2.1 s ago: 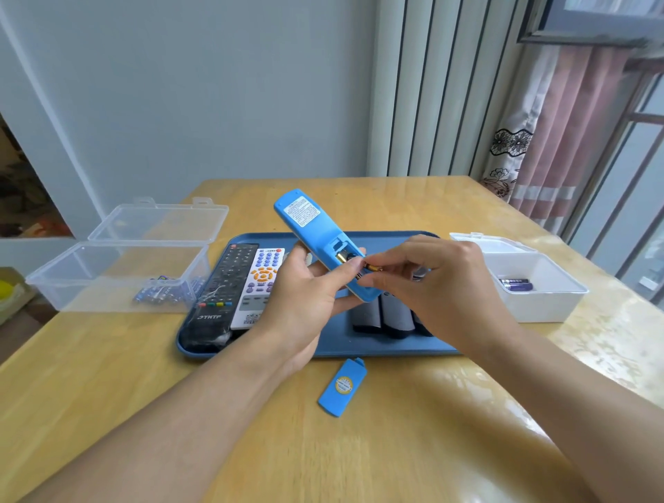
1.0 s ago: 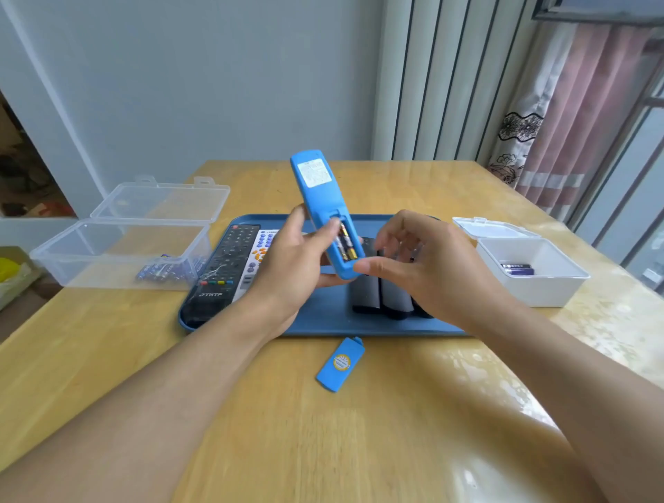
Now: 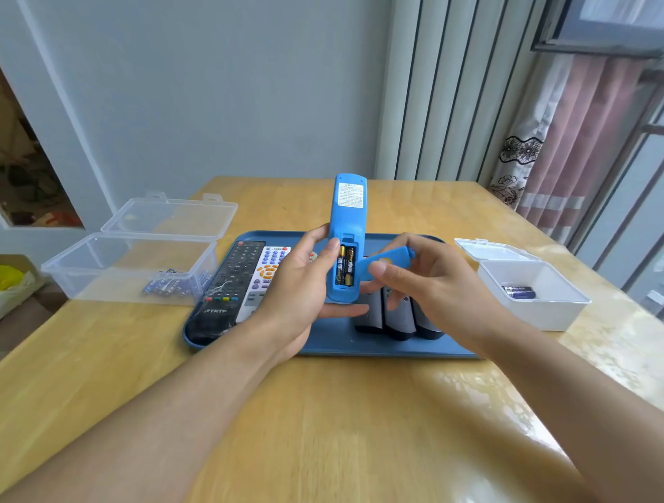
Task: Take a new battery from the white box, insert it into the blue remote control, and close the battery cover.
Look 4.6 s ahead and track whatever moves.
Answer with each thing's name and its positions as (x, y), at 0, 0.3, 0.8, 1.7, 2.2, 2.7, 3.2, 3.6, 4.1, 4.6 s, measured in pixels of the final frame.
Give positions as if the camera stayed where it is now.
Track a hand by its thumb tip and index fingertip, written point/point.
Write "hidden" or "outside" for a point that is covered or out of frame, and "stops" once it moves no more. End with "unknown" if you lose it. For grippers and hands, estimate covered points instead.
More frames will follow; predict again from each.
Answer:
blue remote control with white face: (348, 236) (361, 247) (363, 252) (364, 249) (337, 248) (329, 263) (316, 279) (315, 287) (320, 294) (320, 294)
blue battery cover: (385, 263) (380, 264) (371, 271) (361, 276) (345, 272) hidden hidden hidden hidden hidden
black and gold battery: (351, 265) (366, 266) hidden hidden hidden hidden hidden hidden hidden hidden
dark gray remote control: (368, 310) (368, 310) (368, 310) (368, 310) (368, 310) (368, 310) (368, 310) (368, 310) (345, 291) (327, 297)
left hand: (337, 240)/(348, 226) (350, 251)/(363, 241) (351, 254)/(365, 242) (366, 257)/(363, 242) (346, 230)/(352, 245) (327, 252)/(346, 258) (278, 251)/(286, 231) (293, 267)/(298, 252) (326, 274)/(339, 262) (332, 281)/(341, 272)
right hand: (372, 269)/(377, 268) (371, 269)/(381, 227) (369, 275)/(365, 240) (362, 288)/(405, 275) (352, 299)/(369, 284) (347, 301)/(339, 282) (331, 312)/(328, 292) (321, 330)/(320, 316) (339, 317)/(348, 293) (319, 322)/(364, 318)

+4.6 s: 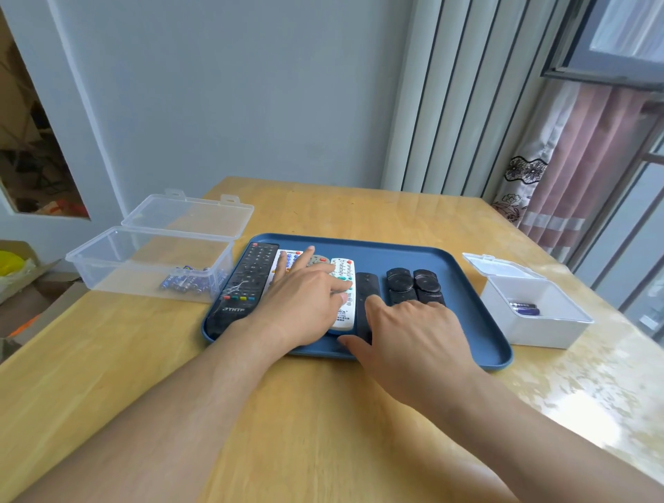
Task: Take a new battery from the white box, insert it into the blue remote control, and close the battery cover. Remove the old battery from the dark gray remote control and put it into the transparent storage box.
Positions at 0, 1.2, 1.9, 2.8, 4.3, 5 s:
dark gray remote control: (365, 303) (355, 229) (350, 226) (336, 232) (373, 252) (369, 247)
dark gray battery cover: hidden (378, 267) (391, 257) (359, 398) stops
purple battery: hidden hidden hidden (347, 271) (371, 290) (370, 284)
left hand: (346, 287)/(353, 279) (358, 233)/(363, 234) (368, 244)/(355, 229) (325, 216)/(351, 220) (382, 249)/(393, 256) (382, 246)/(390, 236)
right hand: (336, 326)/(379, 325) (381, 254)/(371, 271) (390, 258)/(391, 256) (354, 325)/(372, 322) (357, 308)/(378, 289) (370, 285)/(371, 296)

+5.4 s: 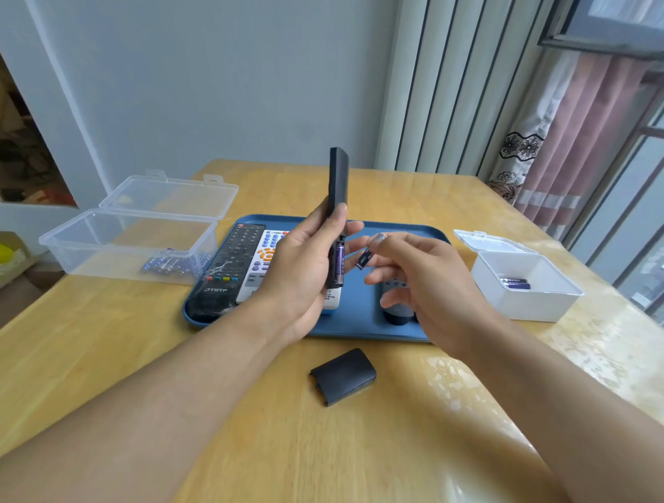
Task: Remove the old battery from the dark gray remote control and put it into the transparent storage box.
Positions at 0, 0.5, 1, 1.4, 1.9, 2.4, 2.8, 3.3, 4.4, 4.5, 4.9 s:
dark gray remote control: (337, 216) (345, 234) (351, 233) (333, 229) (307, 221) (205, 169) (10, 161) (2, 170) (247, 166) (331, 180) (468, 236)
purple battery: (369, 252) hidden hidden hidden (404, 267) (329, 250) (147, 218) hidden hidden hidden hidden
purple battery: (339, 261) (330, 275) (338, 266) (330, 259) (386, 249) (321, 246) (143, 224) hidden hidden hidden hidden
left hand: (346, 209)/(358, 207) (354, 214)/(369, 237) (357, 210)/(371, 242) (337, 199)/(352, 232) (308, 191)/(323, 213) (197, 149)/(220, 161) (5, 158)/(38, 163) outside/(40, 172) (243, 167)/(261, 184) (331, 175)/(344, 201) (506, 264)/(490, 253)
right hand: (373, 243)/(361, 254) (341, 275)/(338, 270) (339, 287)/(326, 282) (342, 283)/(322, 272) (382, 236)/(369, 238) (324, 271)/(310, 265) (152, 222)/(134, 223) (143, 227)/(125, 259) (427, 198)/(409, 201) (479, 205)/(461, 204) (535, 268)/(510, 255)

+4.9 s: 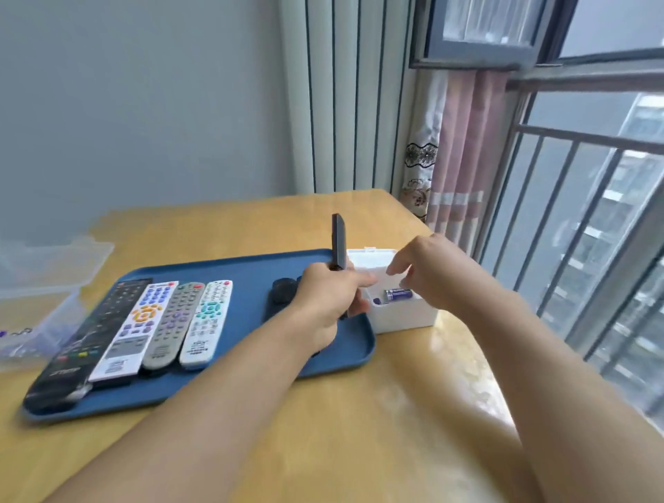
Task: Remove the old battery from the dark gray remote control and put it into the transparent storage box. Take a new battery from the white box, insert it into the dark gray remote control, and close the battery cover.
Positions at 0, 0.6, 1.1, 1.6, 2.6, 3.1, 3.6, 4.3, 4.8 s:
dark gray remote control: (339, 259) (350, 276) (349, 277) (345, 275) (355, 277) (349, 280) (349, 280) (302, 268) (234, 276)
purple battery: hidden hidden hidden (379, 243) (391, 281) (393, 284) (387, 272) (379, 253) (254, 293)
purple battery: hidden hidden hidden hidden hidden hidden (386, 311) (385, 255) hidden
left hand: (375, 280)/(362, 272) (381, 326)/(384, 282) (385, 325)/(382, 283) (385, 297)/(363, 290) (381, 307)/(369, 290) (381, 319)/(372, 282) (372, 300)/(375, 269) (306, 246)/(320, 259) (230, 255)/(254, 265)
right hand: (408, 277)/(387, 268) (415, 282)/(412, 284) (407, 286)/(408, 292) (383, 245)/(368, 231) (393, 282)/(386, 272) (392, 290)/(391, 282) (391, 309)/(378, 301) (388, 240)/(383, 235) (258, 276)/(261, 269)

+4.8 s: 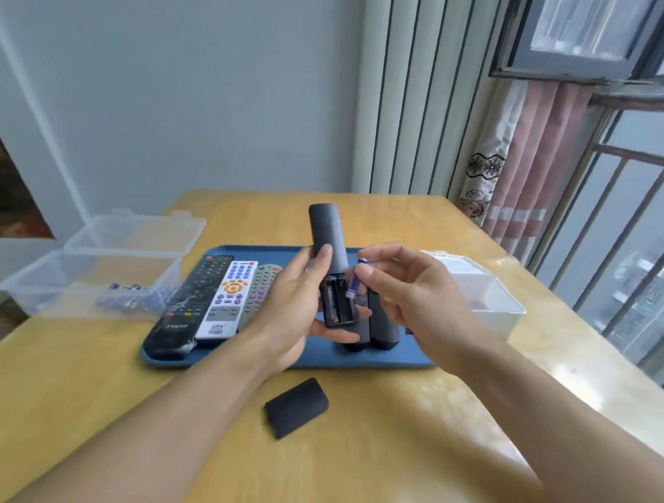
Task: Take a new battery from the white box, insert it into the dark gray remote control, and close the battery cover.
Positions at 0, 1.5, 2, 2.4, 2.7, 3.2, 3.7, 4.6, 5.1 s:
dark gray remote control: (332, 264) (320, 273) (304, 265) (313, 264) (323, 263) (327, 264) (325, 258) (331, 263) (308, 251)
purple battery: (355, 282) (324, 312) (316, 289) (325, 295) (342, 293) (357, 301) (348, 293) (349, 307) (335, 289)
purple battery: hidden (394, 289) (405, 299) (404, 275) (377, 284) (379, 288) (358, 288) (358, 303) (343, 284)
left hand: (334, 245)/(349, 257) (350, 283)/(336, 276) (315, 268)/(318, 265) (323, 272)/(327, 262) (333, 268)/(338, 262) (351, 275)/(344, 262) (333, 268)/(341, 258) (356, 289)/(354, 269) (334, 269)/(329, 258)
right hand: (361, 268)/(363, 262) (396, 269)/(394, 259) (396, 294)/(383, 263) (388, 272)/(390, 265) (369, 289)/(363, 275) (366, 292)/(366, 279) (369, 302)/(361, 281) (361, 320)/(384, 309) (346, 315)/(365, 308)

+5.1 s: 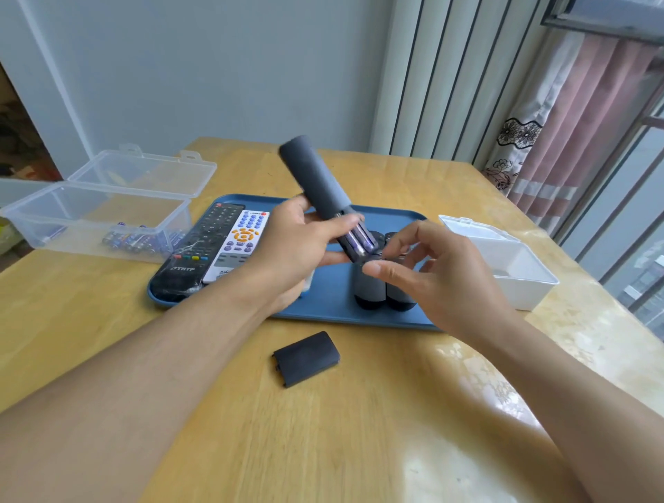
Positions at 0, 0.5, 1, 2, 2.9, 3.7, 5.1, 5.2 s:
dark gray remote control: (328, 198) (310, 201) (339, 211) (342, 207) (350, 248) (328, 261) (334, 254) (334, 254)
dark gray battery cover: (306, 358) (307, 361) (383, 239) (372, 237) hidden hidden hidden hidden
purple battery: (363, 238) (351, 228) hidden hidden hidden hidden hidden hidden
dark remote with round button pad: (369, 282) (369, 282) (369, 282) (369, 282) (369, 282) (369, 282) (369, 282) (363, 254)
left hand: (354, 220)/(350, 207) (339, 216)/(334, 205) (360, 214)/(366, 210) (359, 223)/(300, 144) (283, 225)/(308, 201) (295, 242)/(334, 222) (347, 258)/(353, 245) (345, 258)/(352, 244)
right hand: (366, 268)/(386, 262) (313, 379)/(305, 333) (377, 254)/(403, 244) (388, 246)/(371, 250) (362, 258)/(354, 247) (322, 293)/(322, 286) (338, 278)/(383, 277) (352, 277)/(386, 279)

